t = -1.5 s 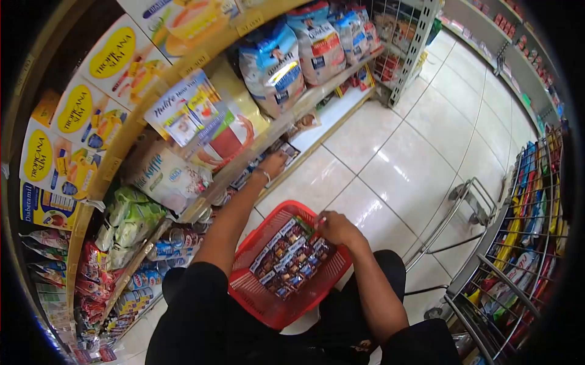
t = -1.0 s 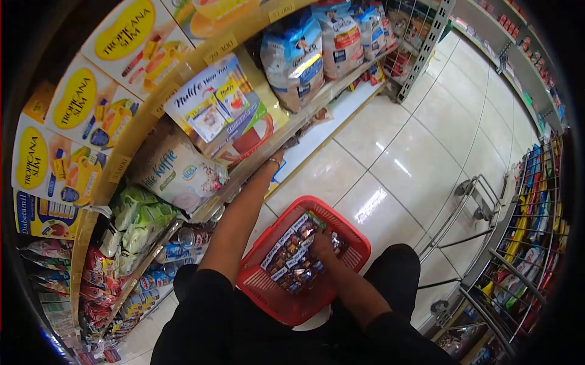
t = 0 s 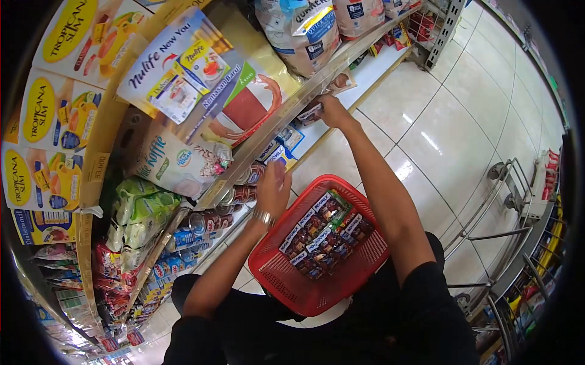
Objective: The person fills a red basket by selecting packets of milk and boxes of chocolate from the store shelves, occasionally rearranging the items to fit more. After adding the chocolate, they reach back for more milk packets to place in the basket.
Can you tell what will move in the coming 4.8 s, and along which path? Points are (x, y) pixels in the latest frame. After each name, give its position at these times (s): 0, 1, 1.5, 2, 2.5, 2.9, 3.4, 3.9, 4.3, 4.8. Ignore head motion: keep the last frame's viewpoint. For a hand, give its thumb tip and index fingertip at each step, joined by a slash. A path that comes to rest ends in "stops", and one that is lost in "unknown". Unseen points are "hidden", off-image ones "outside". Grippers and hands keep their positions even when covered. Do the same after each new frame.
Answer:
brown Indomilk sachet pack: (311, 114) (300, 121) (300, 121) (300, 121) hidden hidden hidden hidden hidden hidden
brown Indomilk sachet pack: (326, 208) (326, 208) (325, 203) (325, 115) (311, 114) (310, 114) (306, 118) (302, 125) stops
brown Indomilk sachet pack: (311, 225) (311, 225) (311, 225) (311, 225) (311, 225) (311, 225) (311, 225) (312, 222) (314, 236) (319, 104)
left hand: (291, 175)/(281, 170) (297, 225)/(293, 210) (282, 225)/(279, 217) (302, 245)/(278, 205) (299, 243)/(278, 205) unknown
right hand: (319, 113)/(315, 106) (324, 222)/(324, 222) (330, 208)/(337, 197) (330, 118)/(330, 112) (318, 114)/(326, 106) (311, 124)/(324, 110) (316, 123)/(325, 114) (315, 225)/(323, 213) (319, 242)/(321, 230) (319, 110)/(321, 97)

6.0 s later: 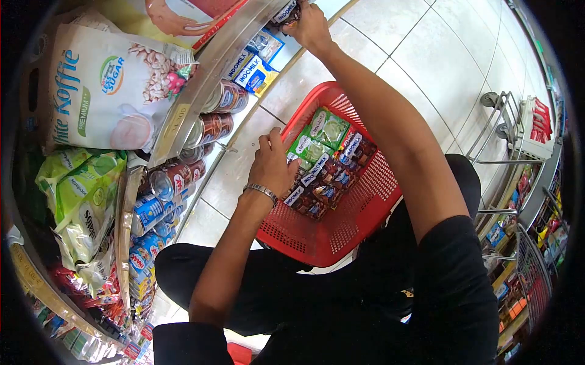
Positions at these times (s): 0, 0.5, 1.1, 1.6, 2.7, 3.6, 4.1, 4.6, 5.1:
brown Indomilk sachet pack: (322, 174) (322, 174) (322, 174) (322, 174) (323, 175) (299, 20) (293, 24) (285, 16) hidden
right hand: (286, 24)/outside (291, 27)/outside (289, 31)/(299, 0) (288, 31)/outside (324, 178)/(331, 156) (308, 11)/outside (297, 26)/(297, 2) (284, 25)/(303, 4) (292, 29)/outside

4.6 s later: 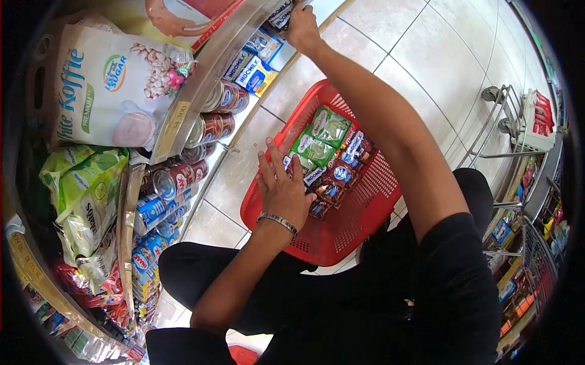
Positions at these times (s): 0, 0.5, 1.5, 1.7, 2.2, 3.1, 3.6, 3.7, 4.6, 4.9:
brown Indomilk sachet pack: hidden hidden (314, 153) (336, 42) (295, 27) (292, 29) (290, 32) (290, 32) (290, 32) hidden
brown Indomilk sachet pack: (320, 182) (320, 182) (320, 182) (320, 182) (320, 182) (320, 182) (321, 182) (320, 180) (321, 129) (308, 26)
left hand: (310, 195)/(293, 156) (301, 189)/(291, 154) (284, 160)/(277, 134) (287, 166)/(278, 126) (295, 175)/(276, 121) (294, 171)/(276, 125) (284, 152)/(274, 138) (283, 155)/(275, 139) (317, 152)/(316, 126) (302, 37)/(290, 23)
right hand: (282, 26)/(299, 5) (289, 28)/outside (330, 150)/(321, 134) (346, 41)/(340, 31) (304, 16)/(303, 10) (309, 40)/(329, 14) (307, 195)/(326, 168) (309, 193)/(325, 168) (326, 134)/(322, 128) (387, 114)/(386, 80)

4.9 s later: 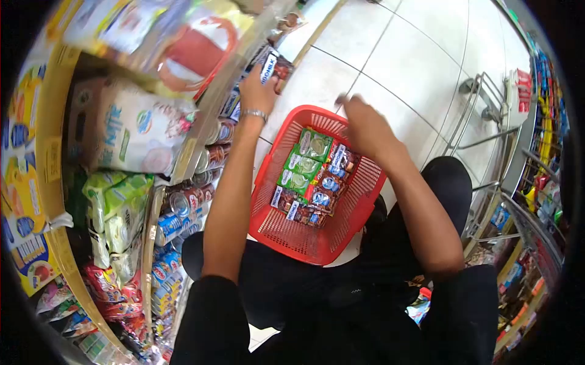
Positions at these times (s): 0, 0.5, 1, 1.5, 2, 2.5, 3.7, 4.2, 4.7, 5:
brown Indomilk sachet pack: (275, 70) (281, 64) (280, 58) (284, 58) (290, 58) (297, 59) hidden hidden hidden hidden
brown Indomilk sachet pack: (301, 213) (301, 213) (301, 213) (301, 213) (301, 213) (294, 205) (288, 191) (275, 61) stops
left hand: (274, 78)/(264, 67) (277, 71)/(267, 65) (273, 66)/(263, 50) (285, 68)/(288, 55) (294, 87)/(289, 74) (301, 205)/(304, 188) (301, 193)/(299, 176) (273, 63)/(268, 53) (281, 67)/(272, 48) (277, 63)/(270, 39)
right hand: (346, 129)/(341, 101) (351, 160)/(336, 148) (354, 161)/(334, 141) (355, 146)/(339, 131) (357, 130)/(347, 114) (349, 124)/(344, 113) (319, 117)/(310, 101) (323, 115)/(319, 107) stops

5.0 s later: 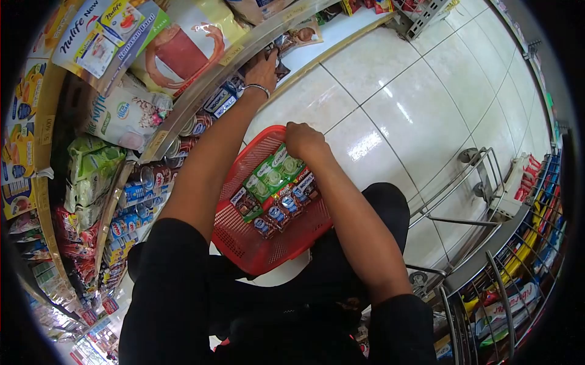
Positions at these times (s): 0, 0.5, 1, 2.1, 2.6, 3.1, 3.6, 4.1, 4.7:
brown Indomilk sachet pack: (244, 202) (244, 202) (238, 202) (281, 71) (279, 78) stops
brown Indomilk sachet pack: (310, 187) (310, 187) (310, 187) (310, 187) (310, 187) (310, 187) (310, 187) (316, 191) (311, 200)
left hand: (274, 74)/(274, 49) (269, 94)/(268, 81) (250, 213)/(237, 192) (281, 79)/(272, 66) (278, 180)/(279, 173) (285, 206)/(282, 193) (302, 200)/(298, 187) (310, 200)/(305, 184) (304, 201)/(304, 195)
right hand: (290, 142)/(293, 135) (290, 142)/(291, 136) (290, 143)/(291, 137) (285, 145)/(286, 139) (293, 139)/(292, 135) (307, 128)/(300, 115) stops

